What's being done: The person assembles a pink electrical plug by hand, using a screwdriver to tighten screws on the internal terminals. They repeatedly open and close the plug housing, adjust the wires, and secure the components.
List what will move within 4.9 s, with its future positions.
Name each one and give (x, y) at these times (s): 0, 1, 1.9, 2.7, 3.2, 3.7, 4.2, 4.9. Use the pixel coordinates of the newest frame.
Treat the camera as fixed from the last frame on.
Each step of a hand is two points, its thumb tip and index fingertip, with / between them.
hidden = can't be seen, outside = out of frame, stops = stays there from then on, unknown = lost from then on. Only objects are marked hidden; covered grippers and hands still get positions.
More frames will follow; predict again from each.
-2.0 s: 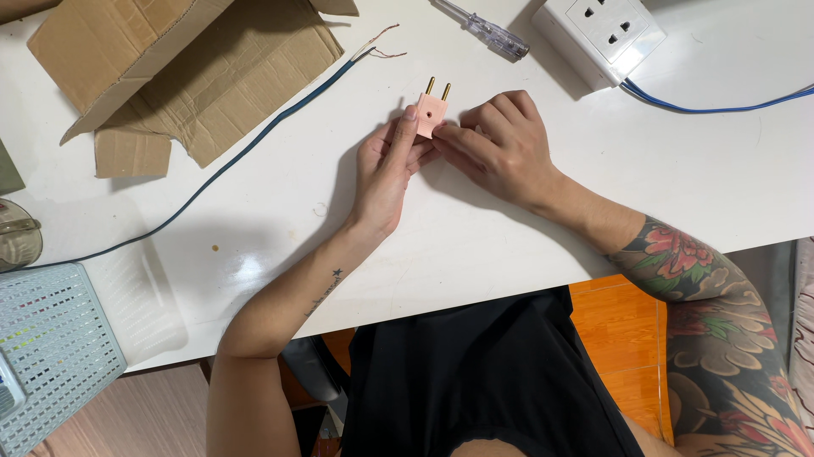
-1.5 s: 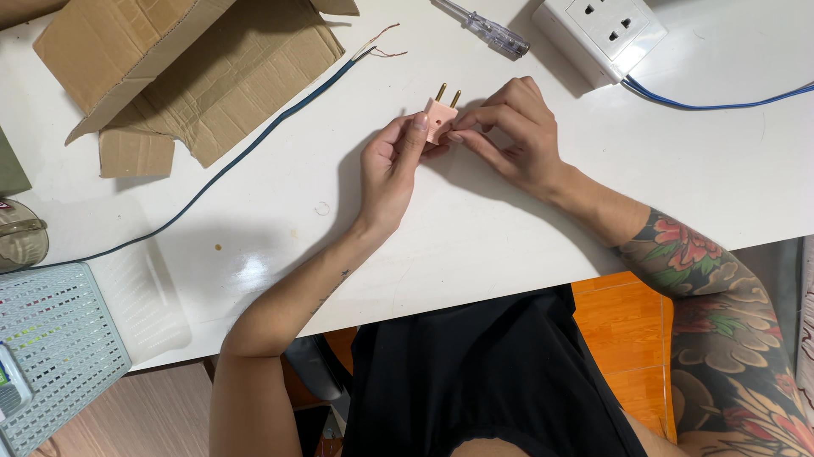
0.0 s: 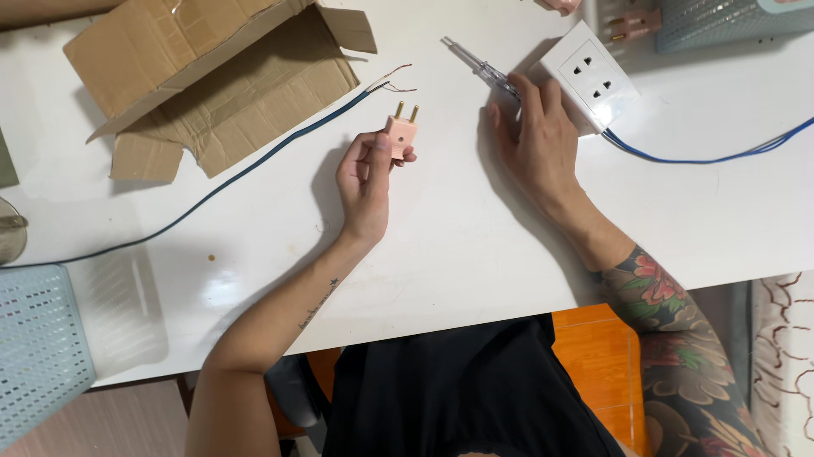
clear-handled tester screwdriver: (491, 74) (465, 164) (462, 161) (459, 160) (457, 164) (460, 169) (459, 166) (462, 157)
left hand: (381, 137)/(395, 147) (387, 139)/(396, 142) (392, 145)/(392, 134) (393, 147)/(388, 144) (396, 145)/(393, 140) (395, 148)/(393, 138) (397, 147)/(389, 134) (403, 157)/(391, 148)
right hand: (498, 108)/(513, 79) (476, 176)/(480, 163) (473, 167)/(474, 156) (464, 169)/(467, 156) (468, 175)/(467, 161) (468, 178)/(467, 167) (468, 178)/(466, 162) (467, 171)/(482, 150)

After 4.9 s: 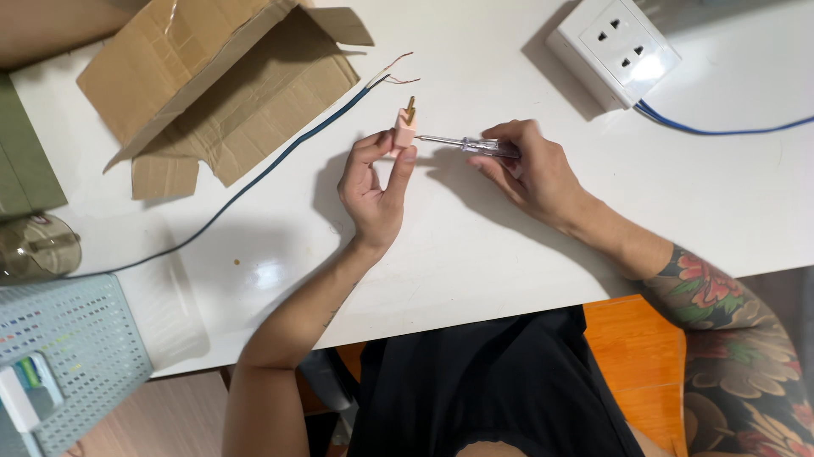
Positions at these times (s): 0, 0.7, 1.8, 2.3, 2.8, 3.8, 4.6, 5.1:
pink two-pin plug: (404, 129) (432, 159) (427, 174) (431, 170) (427, 168) (383, 114) (401, 116) (399, 124)
clear-handled tester screwdriver: (473, 145) (500, 138) hidden (507, 136) (499, 137) (481, 140) (474, 149) (466, 148)
left hand: (408, 151)/(396, 143) (430, 174)/(421, 172) (418, 187)/(416, 189) (420, 184)/(422, 186) (413, 182)/(417, 184) (371, 135)/(376, 98) (396, 137)/(399, 115) (401, 143)/(392, 126)
right hand: (480, 159)/(495, 136) (494, 145)/(509, 132) (494, 144)/(496, 133) (500, 137)/(510, 133) (493, 145)/(508, 140) (492, 150)/(484, 128) (485, 160)/(478, 140) (480, 158)/(470, 142)

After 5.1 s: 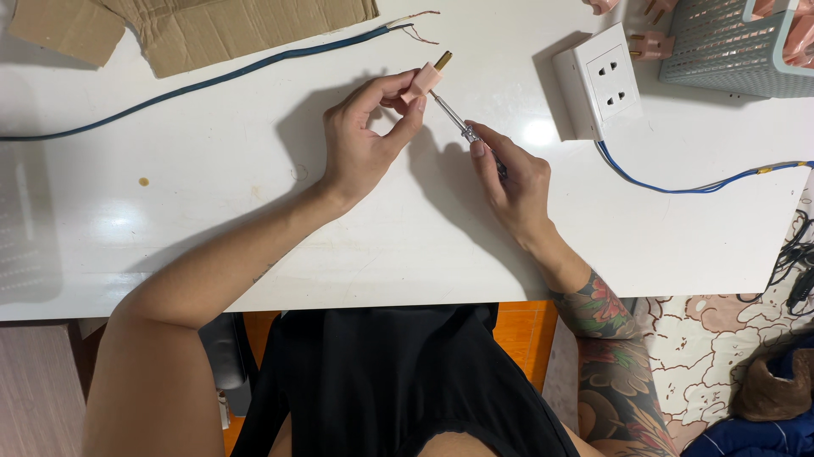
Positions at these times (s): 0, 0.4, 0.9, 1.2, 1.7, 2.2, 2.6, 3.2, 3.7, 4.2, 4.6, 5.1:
pink two-pin plug: (424, 83) (428, 82) (436, 87) (439, 90) (435, 88) (430, 92) (434, 110) (451, 144) (454, 149) (461, 157) stops
clear-handled tester screwdriver: (468, 132) (472, 141) (471, 147) (471, 147) (469, 147) (465, 143) (466, 148) (485, 146) (482, 148) hidden hidden hidden
left hand: (419, 103)/(415, 82) (423, 103)/(416, 94) (426, 100)/(429, 89) (428, 103)/(429, 95) (426, 105)/(422, 92) (420, 107)/(421, 88) (427, 130)/(419, 112) (436, 150)/(439, 154) (440, 152)/(441, 162) (447, 165)/(441, 169) (452, 167)/(443, 173) (453, 168)/(439, 170)
right hand: (480, 146)/(472, 128) (471, 153)/(476, 137) (471, 158)/(476, 142) (470, 160)/(477, 143) (472, 154)/(477, 141) (477, 153)/(459, 153) (469, 156)/(476, 147) (473, 151)/(482, 141) (473, 160)/(486, 141) (488, 154)/(467, 149) (477, 148)/(481, 139) (489, 158)/(473, 150)

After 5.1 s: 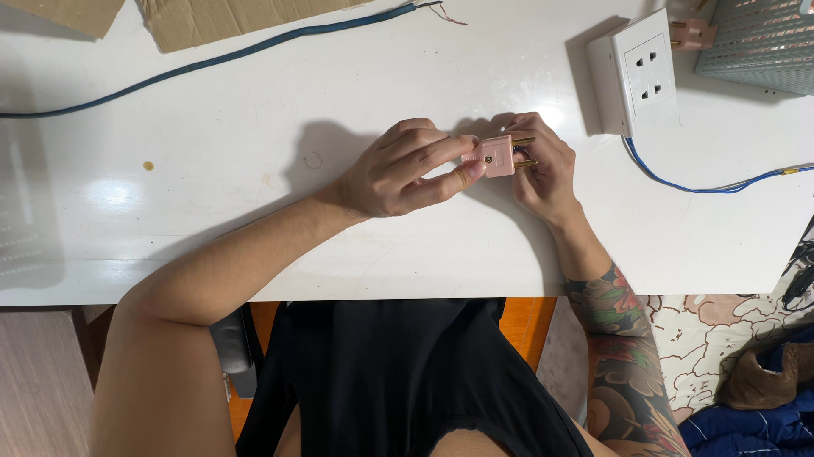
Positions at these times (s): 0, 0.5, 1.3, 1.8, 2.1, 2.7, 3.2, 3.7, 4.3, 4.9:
pink two-pin plug: (495, 156) (469, 90) (437, 48) (421, 51) outside hidden hidden hidden hidden hidden
clear-handled tester screwdriver: hidden (526, 124) (519, 72) (519, 83) (527, 96) (543, 118) (543, 119) (536, 115) (542, 111) (541, 107)
left hand: (482, 168)/(467, 170) (451, 110)/(438, 101) (434, 74)/(416, 24) (431, 71)/(413, 25) (401, 12)/outside outside outside outside outside outside
right hand: (514, 155)/(496, 144) (518, 135)/(507, 118) (519, 98)/(519, 71) (516, 103)/(512, 77) (523, 107)/(512, 85) (519, 115)/(510, 96) stops

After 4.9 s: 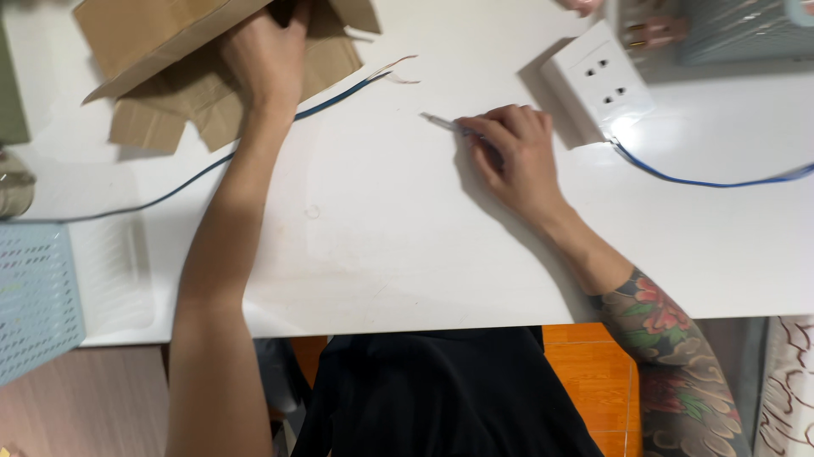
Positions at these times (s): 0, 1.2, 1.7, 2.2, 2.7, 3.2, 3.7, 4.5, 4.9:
clear-handled tester screwdriver: (462, 128) hidden (461, 134) (442, 139) (442, 139) (456, 129) (479, 99) (483, 117) (473, 122)
pink two-pin plug: (661, 32) (661, 32) (651, 40) (598, 5) (455, 122) (400, 81) (403, 80) (422, 86) (424, 91)
left hand: outside (483, 185)/(488, 144) (448, 150)/(453, 134) (432, 127)/(426, 93) (440, 138)/(434, 96) (387, 89)/(376, 40) (410, 96)/(388, 57) (427, 107)/(416, 66) (431, 112)/(418, 69)
right hand: (475, 138)/(461, 123) (471, 156)/(472, 130) (667, 48)/(644, 4) (549, 25)/outside (452, 140)/(467, 101) (502, 150)/(483, 117) (515, 107)/(503, 94) (502, 130)/(511, 118) (481, 136)/(486, 124)

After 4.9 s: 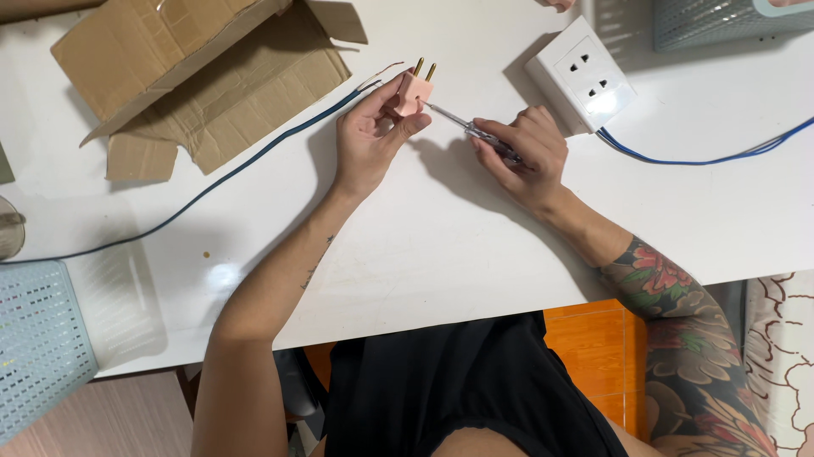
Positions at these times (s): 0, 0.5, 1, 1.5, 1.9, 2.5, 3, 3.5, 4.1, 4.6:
clear-handled tester screwdriver: (474, 131) (477, 125) (486, 124) (494, 130) (499, 125) (508, 116) (495, 122) stops
pink two-pin plug: (413, 94) (418, 95) (428, 91) (430, 96) (434, 104) (415, 88) (419, 89) stops
left hand: (425, 117)/(408, 74) (425, 118)/(409, 75) (411, 106)/(420, 77) (413, 111)/(420, 83) (417, 118)/(424, 90) (403, 102)/(394, 64) (408, 109)/(401, 68) (415, 106)/(431, 102) (410, 105)/(417, 78) (408, 108)/(414, 76)
right hand: (476, 136)/(480, 124) (473, 136)/(477, 126) (472, 140)/(468, 129) (478, 143)/(474, 142) (490, 137)/(484, 129) (487, 131)/(481, 117) (482, 137)/(477, 123) (481, 137)/(478, 121) (482, 142)/(479, 119) (482, 138)/(472, 129)

